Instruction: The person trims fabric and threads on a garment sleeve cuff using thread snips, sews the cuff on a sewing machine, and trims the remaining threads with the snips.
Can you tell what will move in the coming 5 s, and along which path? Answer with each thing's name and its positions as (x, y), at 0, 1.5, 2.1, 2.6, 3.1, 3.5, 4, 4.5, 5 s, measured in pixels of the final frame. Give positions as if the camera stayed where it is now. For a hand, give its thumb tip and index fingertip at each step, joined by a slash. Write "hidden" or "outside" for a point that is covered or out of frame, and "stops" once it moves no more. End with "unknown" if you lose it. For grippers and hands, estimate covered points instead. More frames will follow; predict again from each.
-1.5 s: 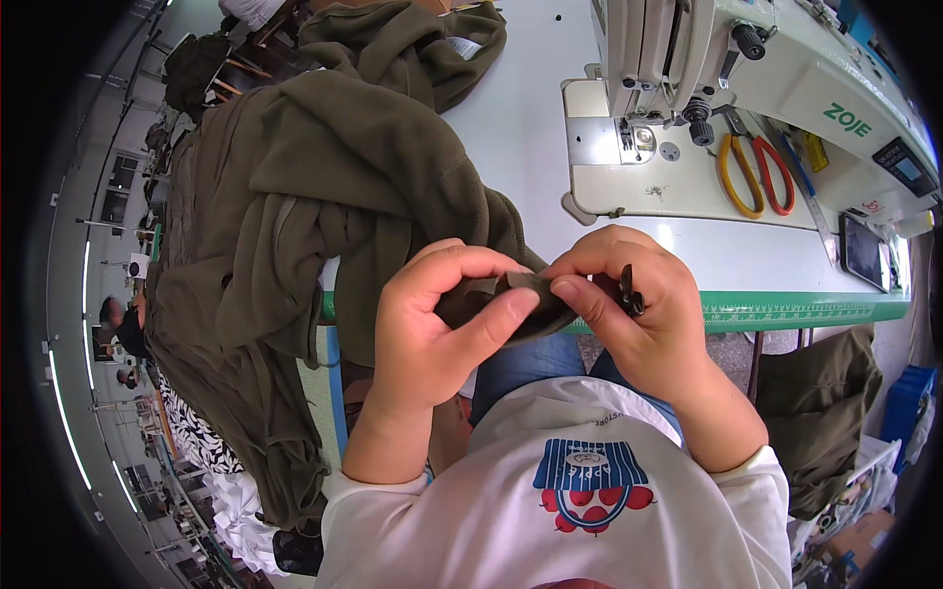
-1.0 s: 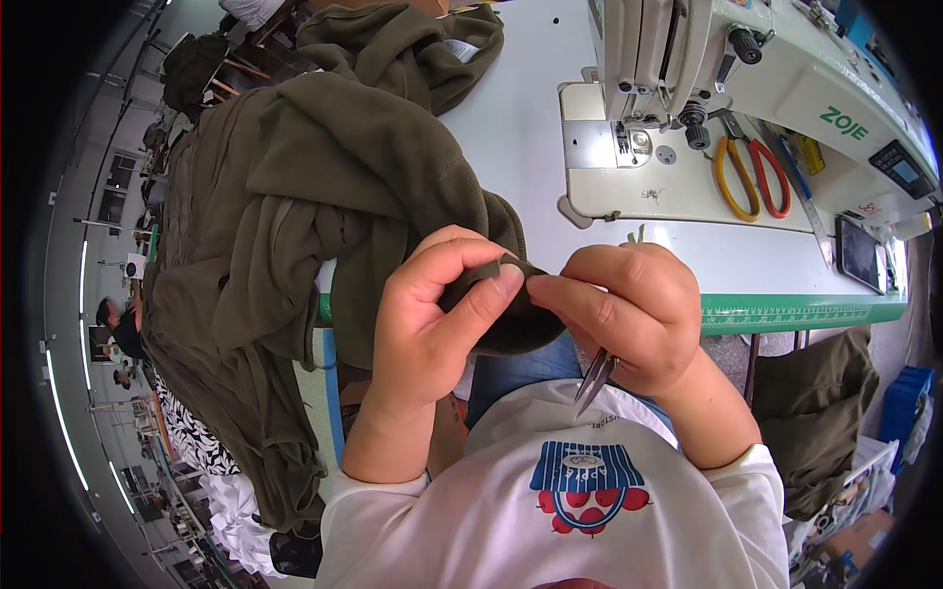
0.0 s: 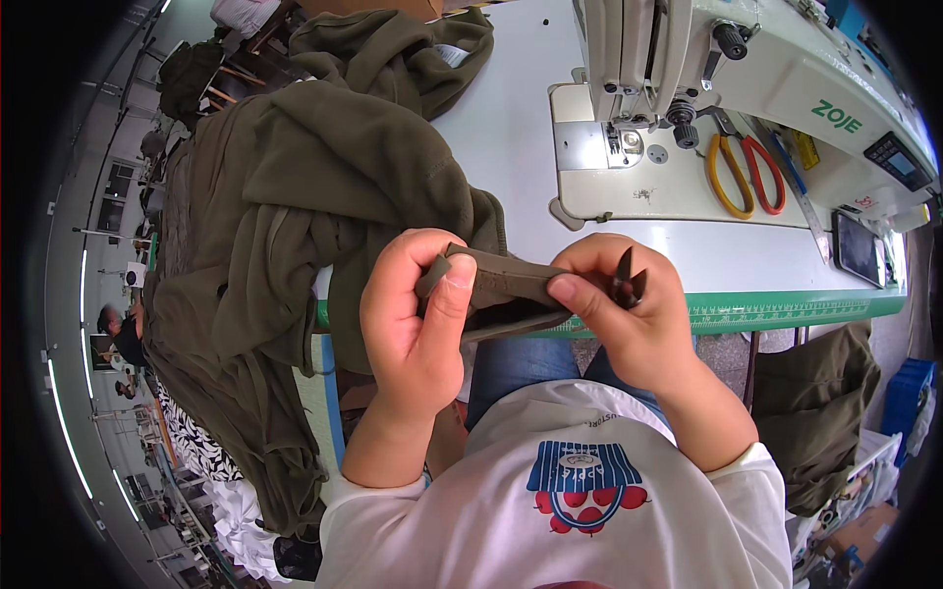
olive green fleece garment: (365, 191) (373, 191) (360, 181) (344, 180) (346, 184) (349, 183) (349, 186) (355, 185) (347, 182)
metal thread snips: (629, 284) (646, 301) (626, 247) (651, 234) (582, 260) (576, 269) (644, 229) (625, 261) (639, 227)
left hand: (469, 267)/(468, 261) (455, 296)/(426, 247) (526, 279)/(514, 246) (525, 277)/(523, 246) (519, 278)/(513, 248) (524, 288)/(523, 261) (521, 282)/(517, 253) (482, 287)/(473, 259) (481, 277)/(455, 238)
right hand: (543, 295)/(557, 282) (570, 282)/(568, 258) (559, 251)/(564, 247) (571, 235)/(575, 225) (564, 282)/(592, 249) (558, 291)/(582, 252) (580, 265)/(597, 237) (572, 279)/(581, 258) (597, 274)/(609, 267)

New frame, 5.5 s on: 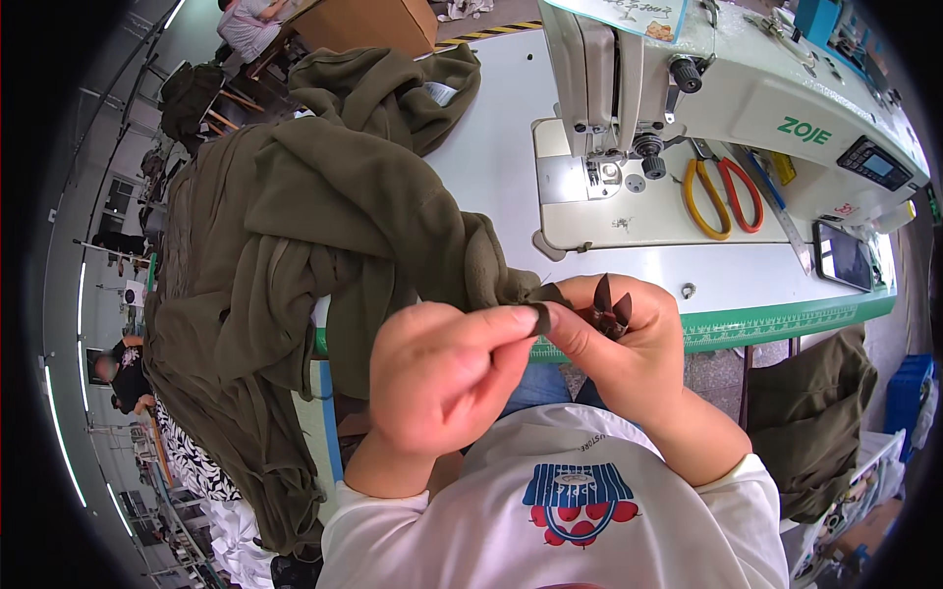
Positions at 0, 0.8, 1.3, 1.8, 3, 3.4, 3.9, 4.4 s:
olive green fleece garment: (361, 215) (370, 215) (397, 212) (381, 192) (390, 187) stops
metal thread snips: (610, 311) (629, 301) (659, 254) (618, 200) (639, 245) (661, 202) (710, 162) (710, 162)
left hand: (522, 328)/(486, 324) (534, 319)/(545, 306) (593, 282)/(601, 268) (581, 237)/(594, 226) (577, 238)/(594, 224) (581, 241)/(598, 226) (584, 237)/(598, 223) (588, 232)/(600, 220)
right hand: (533, 317)/(545, 320) (558, 320)/(552, 325) (619, 269)/(615, 286) (612, 226)/(620, 232) (629, 255)/(624, 244) (662, 237)/(650, 207) (626, 257)/(620, 237) (628, 259)/(620, 239)

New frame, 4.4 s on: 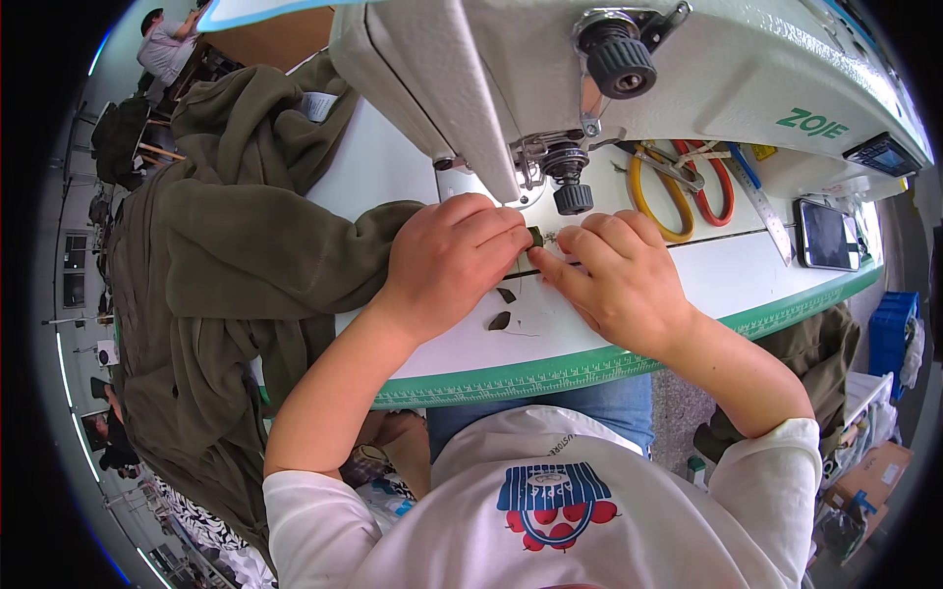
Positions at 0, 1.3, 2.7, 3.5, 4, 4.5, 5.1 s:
left hand: (510, 249)/(522, 236) (487, 242)/(497, 224) (481, 230)/(490, 210) (478, 229)/(489, 205) (480, 227)/(490, 206) (482, 221)/(495, 196) (500, 174)/(481, 166)
right hand: (563, 278)/(549, 256) (548, 263)/(533, 241) (538, 245)/(531, 229) (527, 249)/(526, 205) (526, 246)/(523, 203) (529, 243)/(526, 202) (607, 238)/(610, 226)

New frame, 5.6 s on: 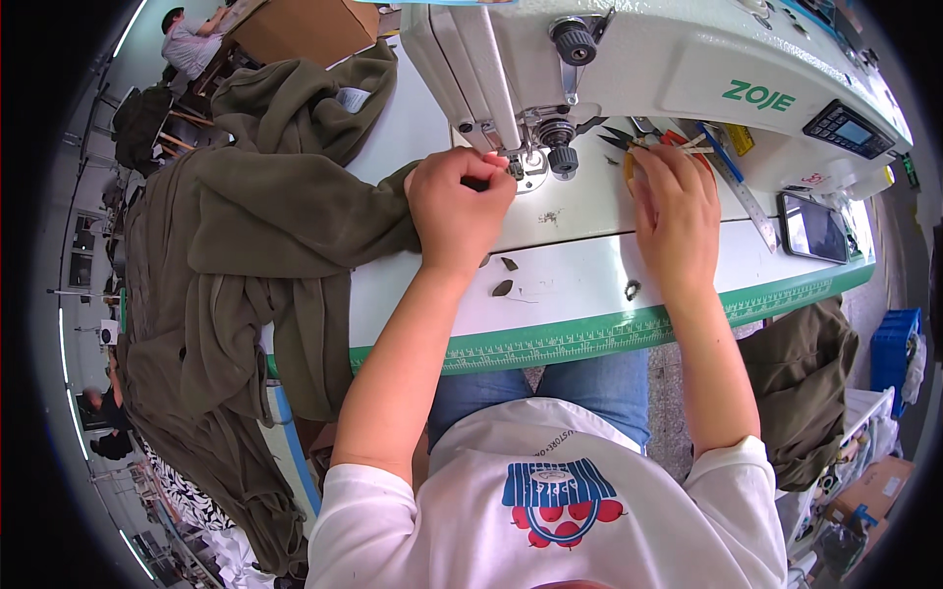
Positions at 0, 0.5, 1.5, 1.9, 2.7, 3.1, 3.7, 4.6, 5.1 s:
metal thread snips: (645, 144) (628, 165) (621, 274) (571, 278) (652, 142) (685, 174) stops
left hand: (501, 177)/(493, 180) (512, 278)/(512, 285) (546, 300)/(542, 290) (520, 275)/(517, 266) (501, 263)/(499, 251) (478, 170)/(469, 162) (499, 179)/(477, 173) (505, 173)/(488, 167) (496, 172)/(490, 159)
right hand: (638, 184)/(638, 166) (641, 179)/(637, 175) (588, 284)/(598, 279) (582, 282)/(576, 292) (630, 188)/(643, 145) (480, 251)/(493, 193) (570, 193)/(581, 192) (546, 187)/(569, 186) (547, 161)/(561, 177)

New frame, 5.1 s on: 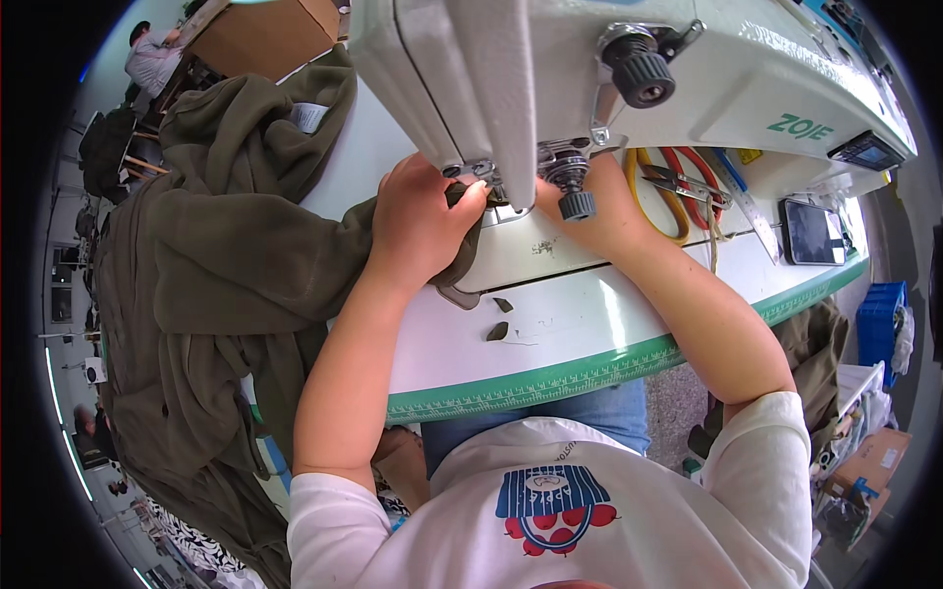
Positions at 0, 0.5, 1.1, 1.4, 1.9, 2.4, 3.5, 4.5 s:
olive green fleece garment: (248, 268) (253, 268) (248, 265) (237, 267) (259, 264) (277, 267) (278, 270) (266, 271)
left hand: (476, 194)/(467, 180) (484, 191)/(465, 186) (479, 192)/(471, 176) (490, 187)/(471, 186) (492, 181)/(485, 190) stops
right hand: (533, 178)/(549, 193) (517, 190)/(547, 193) (535, 183)/(553, 199) (535, 181)/(561, 186) (542, 190)/(567, 170) (563, 195)/(578, 167) (550, 194)/(560, 174) (543, 201)/(554, 203)

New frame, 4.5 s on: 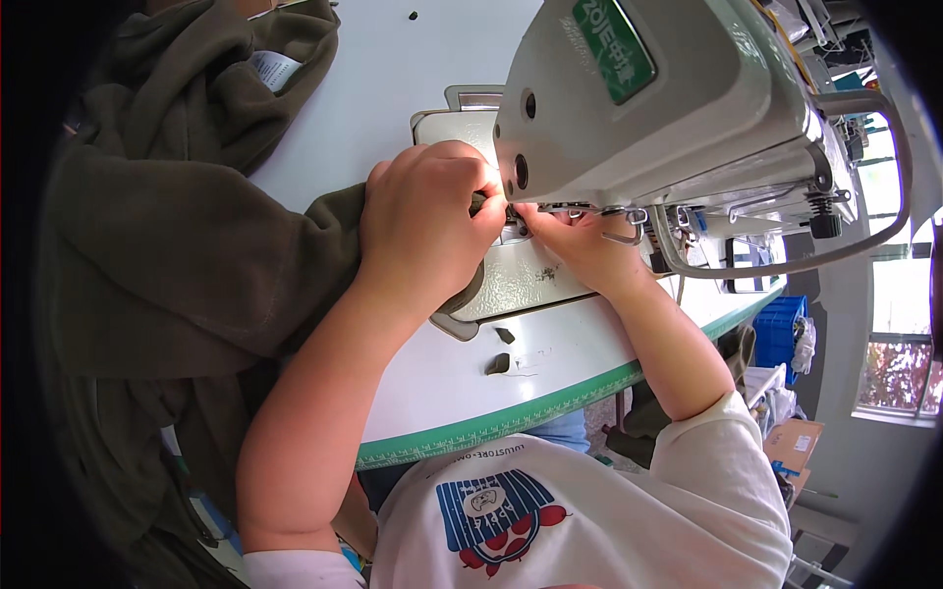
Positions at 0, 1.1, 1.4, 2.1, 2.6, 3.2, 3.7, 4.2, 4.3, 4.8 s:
olive green fleece garment: (184, 277) (160, 281) (155, 283) (152, 283) (151, 286) (153, 283) (156, 285) (156, 284) (154, 289) (153, 321)
right hand: (521, 218)/(530, 221) (506, 211)/(515, 202) (506, 210)/(518, 202) (508, 209)/(517, 201) (509, 209)/(519, 204) (501, 206)/(505, 195) (504, 210)/(528, 214) (508, 210)/(532, 218) (533, 210)/(547, 214) (669, 235)/(668, 215)

